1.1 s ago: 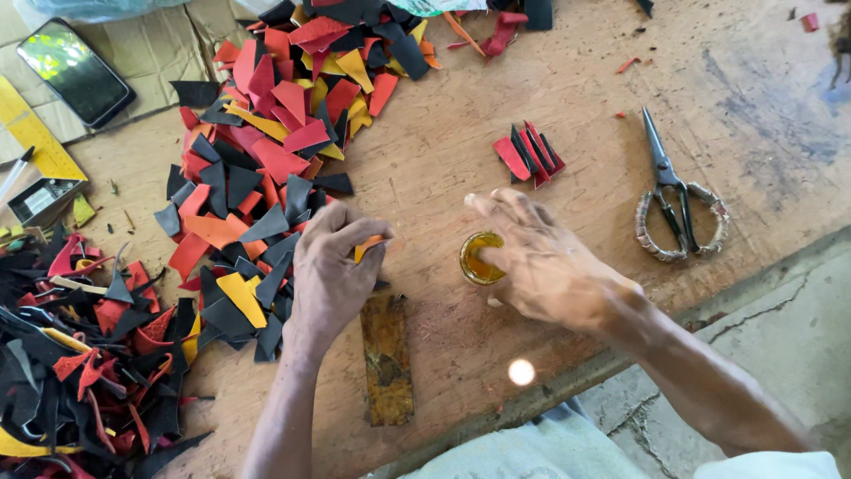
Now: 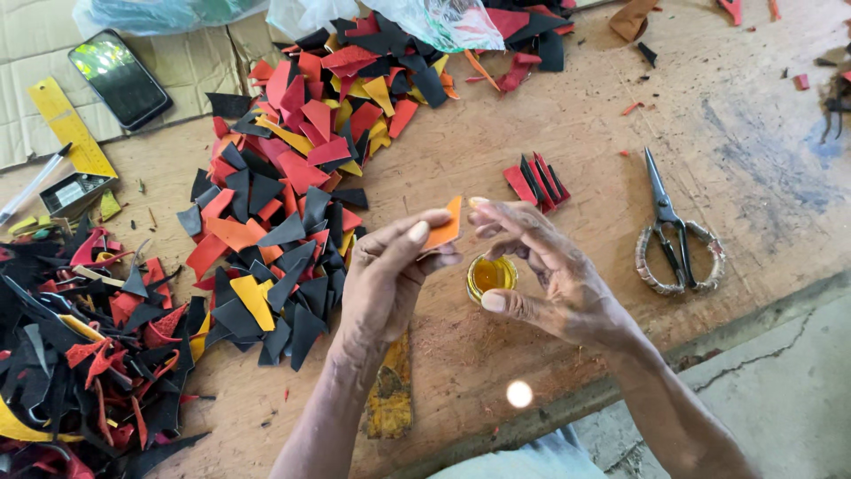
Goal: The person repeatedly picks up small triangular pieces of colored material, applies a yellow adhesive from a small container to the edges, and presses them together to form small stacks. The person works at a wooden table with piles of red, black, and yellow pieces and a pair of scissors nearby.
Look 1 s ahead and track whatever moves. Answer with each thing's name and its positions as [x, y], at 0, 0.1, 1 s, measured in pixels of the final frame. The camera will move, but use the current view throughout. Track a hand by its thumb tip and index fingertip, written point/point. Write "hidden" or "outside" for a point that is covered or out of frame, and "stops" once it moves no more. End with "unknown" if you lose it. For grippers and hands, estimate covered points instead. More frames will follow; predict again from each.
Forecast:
right hand: [484, 304]/[480, 206] [484, 303]/[480, 199] [473, 312]/[466, 218]

